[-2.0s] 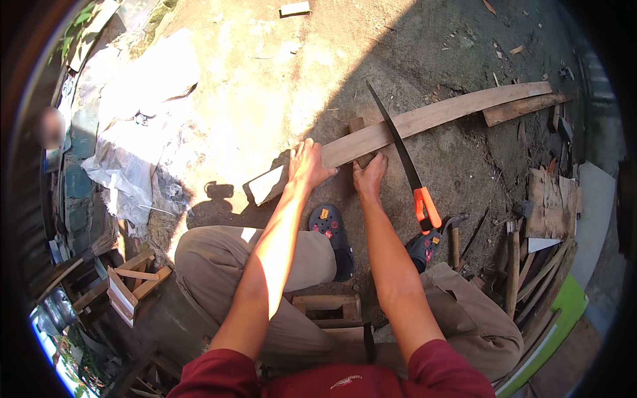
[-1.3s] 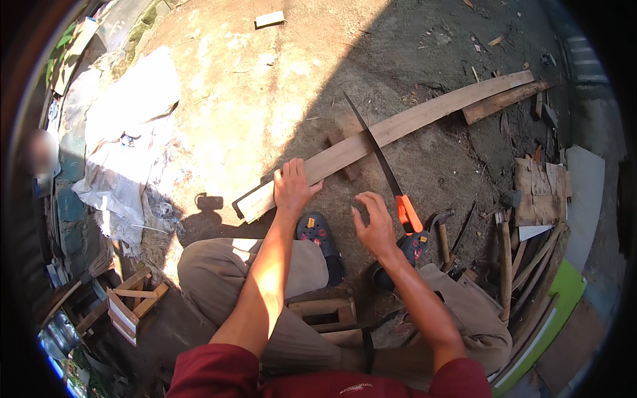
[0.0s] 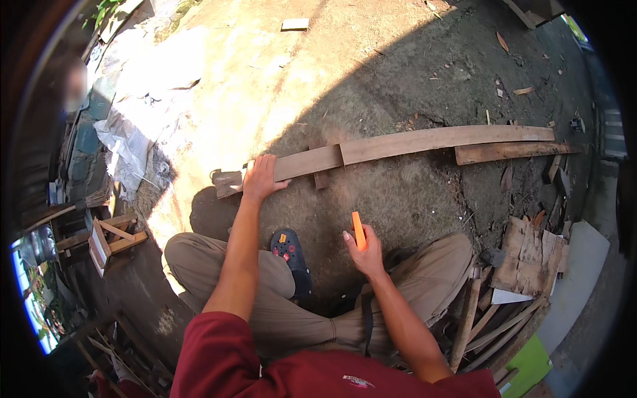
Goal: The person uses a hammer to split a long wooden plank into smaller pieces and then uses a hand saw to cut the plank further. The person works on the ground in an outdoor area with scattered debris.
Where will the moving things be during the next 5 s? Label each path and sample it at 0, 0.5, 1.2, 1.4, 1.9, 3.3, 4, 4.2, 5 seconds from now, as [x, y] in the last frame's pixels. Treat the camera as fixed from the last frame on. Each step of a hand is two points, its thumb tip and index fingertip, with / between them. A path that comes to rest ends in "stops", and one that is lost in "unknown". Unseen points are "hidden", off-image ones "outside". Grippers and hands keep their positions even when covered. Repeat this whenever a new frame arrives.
hand saw with orange handle: [351, 197] [364, 192] [366, 195] [366, 192] [363, 195] [390, 235] [384, 230] [381, 229] [383, 209]
long wooden plank: [398, 144] [408, 140] [400, 149] [397, 147] [408, 142] [418, 140] [415, 144] [412, 143] [416, 134]
left hand: [287, 183]/[274, 158] [301, 178]/[283, 154] [329, 145]/[325, 152] [334, 148]/[327, 150] [333, 147]/[327, 148] [345, 162]/[335, 147] [344, 168]/[339, 141] [343, 163]/[339, 146] [358, 144]/[342, 130]
right hand: [344, 235]/[353, 229] [362, 224]/[368, 225] [369, 230]/[373, 239] [368, 237]/[370, 244] [369, 244]/[374, 245] [388, 278]/[389, 276] [383, 275]/[385, 273] [382, 272]/[383, 271] [384, 249]/[384, 259]

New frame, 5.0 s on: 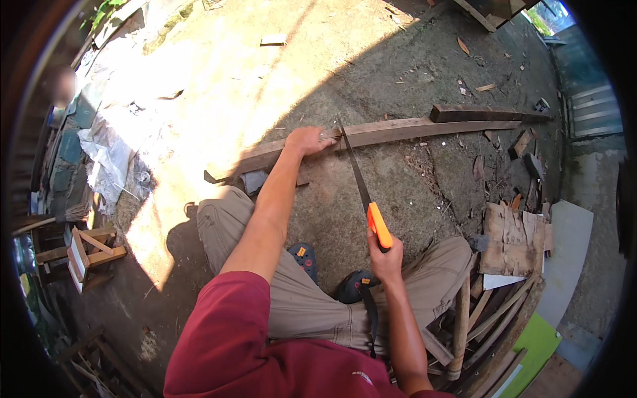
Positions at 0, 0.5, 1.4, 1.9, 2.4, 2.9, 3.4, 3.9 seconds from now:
hand saw with orange handle: [364, 194] [370, 214] [372, 207] [372, 215] [368, 202] [362, 202] [358, 193] [360, 190]
long wooden plank: [388, 130] [380, 146] [380, 150] [388, 147] [389, 145] [402, 143] [380, 135] [373, 140]
left hand: [335, 143]/[318, 133] [336, 166]/[318, 154] [330, 180]/[317, 160] [331, 175]/[316, 156] [330, 172]/[315, 149] [326, 168]/[310, 152] [307, 132]/[298, 131] [303, 133]/[298, 130]
right hand: [369, 231]/[371, 243] [378, 255]/[377, 264] [387, 245]/[387, 255] [382, 249]/[382, 257] [375, 238]/[376, 247] [363, 243]/[364, 252] [365, 230]/[367, 240] [367, 226]/[368, 235]

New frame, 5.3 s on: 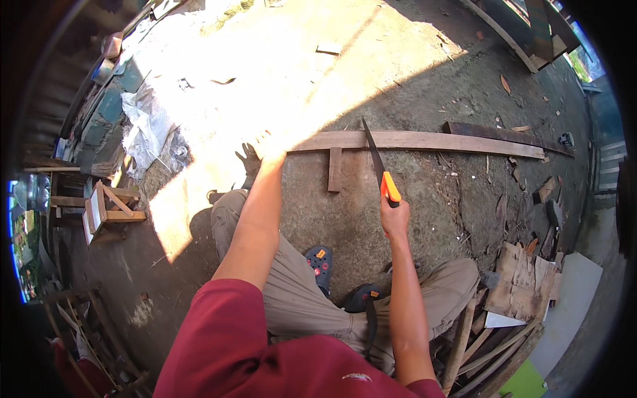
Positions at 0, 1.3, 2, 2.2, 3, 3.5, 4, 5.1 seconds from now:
hand saw with orange handle: [381, 171] [405, 200] [391, 206] [396, 223] [390, 187] [390, 192] [394, 222] [401, 248]
long wooden plank: [398, 140] [414, 149] [425, 159] [425, 175] [417, 179] stops
left hand: [289, 148]/[281, 131] [314, 166]/[312, 140] [365, 174]/[346, 148] [368, 194]/[353, 165] [351, 162]/[336, 152] [350, 164]/[336, 153] [349, 160]/[334, 150] [351, 168]/[336, 158]
right hand: [386, 196]/[386, 208] [405, 236]/[404, 245] [386, 240]/[386, 253] [392, 258]/[391, 270] [393, 216]/[393, 225] [394, 230]/[394, 237] [400, 262]/[399, 265] [405, 279]/[404, 289]

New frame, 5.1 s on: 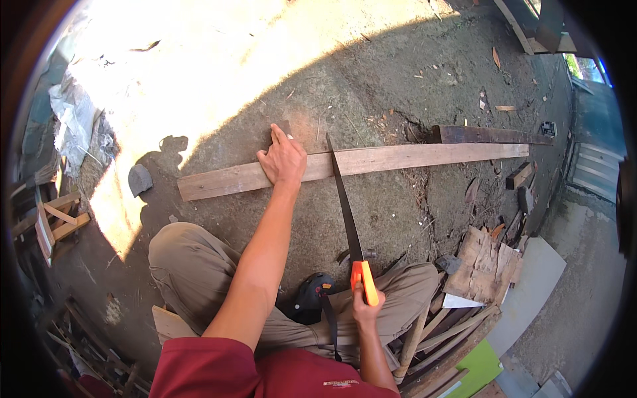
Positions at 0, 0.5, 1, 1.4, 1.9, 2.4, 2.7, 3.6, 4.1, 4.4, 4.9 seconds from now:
hand saw with orange handle: [353, 241] [348, 193] [339, 202] [343, 195] [338, 195] [347, 212] [359, 218] [344, 212] [351, 230] [336, 182] [354, 234]
long wooden plank: [373, 159] [368, 157] [365, 163] [371, 154] [369, 151] [372, 144] [377, 156] [375, 135] [371, 134] [377, 134] [373, 130]
left hand: [294, 143]/[275, 130] [298, 131]/[278, 117] [296, 142]/[278, 123] [300, 128]/[280, 112] [299, 127]/[277, 112] [300, 137]/[277, 112] [270, 189]/[280, 144] [254, 165]/[266, 139] [301, 155]/[293, 137] [304, 155]/[297, 137] [301, 151]/[299, 132]
right hand: [358, 277]/[356, 287] [345, 236]/[343, 245] [325, 255]/[333, 259] [342, 237]/[342, 234] [340, 235]/[338, 235] [349, 249]/[352, 253] [349, 259]/[349, 259] [343, 252]/[344, 254] [354, 268]/[356, 269] [334, 220]/[334, 224] [351, 286]/[351, 291]

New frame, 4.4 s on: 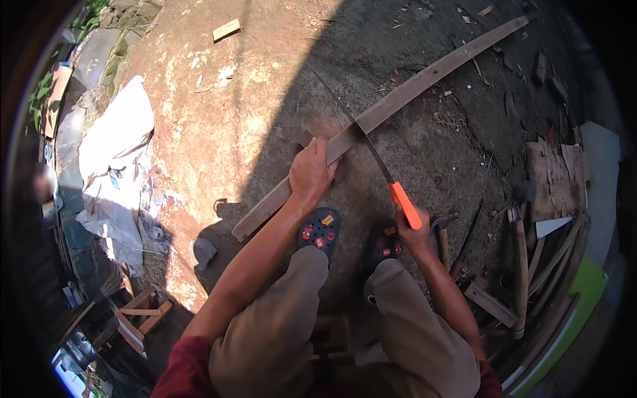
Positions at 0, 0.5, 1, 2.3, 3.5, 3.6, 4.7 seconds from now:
hand saw with orange handle: [382, 167] [423, 208] [376, 157] [451, 188] [442, 192] [442, 192] [447, 181]
long wooden plank: [393, 101] [387, 100] [396, 99] [413, 85] [408, 102] [412, 102] [414, 106]
left hand: [340, 158]/[324, 146] [335, 155]/[323, 140] [339, 154]/[324, 140] [335, 157]/[322, 138] [332, 168]/[322, 150] [331, 168]/[321, 150] [324, 159]/[311, 140]
right hand: [399, 204]/[401, 208] [442, 261]/[444, 267] [392, 195]/[395, 198] [427, 234]/[436, 231] [436, 71]/[447, 85] [437, 72]/[448, 86] [406, 198]/[422, 184]

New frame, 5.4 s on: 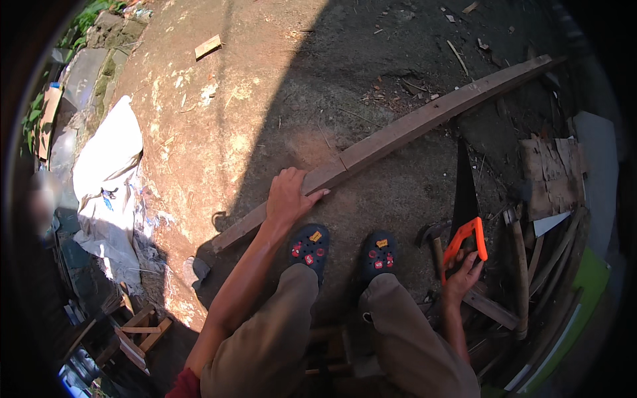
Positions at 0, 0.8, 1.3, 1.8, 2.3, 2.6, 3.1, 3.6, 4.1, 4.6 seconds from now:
hand saw with orange handle: [465, 211] [479, 197] [405, 198] [383, 226] [363, 194] [373, 219] [346, 174] [392, 236] [359, 176] [363, 177]
long wooden plank: [393, 135] [408, 104] [395, 113] [374, 124] [377, 126] [389, 113] [382, 116] [376, 123] [383, 119] [373, 126]
left hand: [323, 194]/[304, 174] [305, 165]/[282, 153] [296, 163]/[277, 162] [300, 164]/[279, 165] [300, 161]/[275, 151] [295, 162]/[270, 153] [293, 162]/[270, 153] [295, 162]/[273, 154] stops
right hand: [473, 252]/[467, 250] [474, 242]/[469, 247] [413, 256]/[416, 259] [403, 277]/[406, 273] [376, 236]/[382, 242] [391, 267]/[396, 270] [367, 215]/[372, 219] [416, 284]/[415, 287] [374, 225]/[378, 231] [398, 234]/[401, 245]

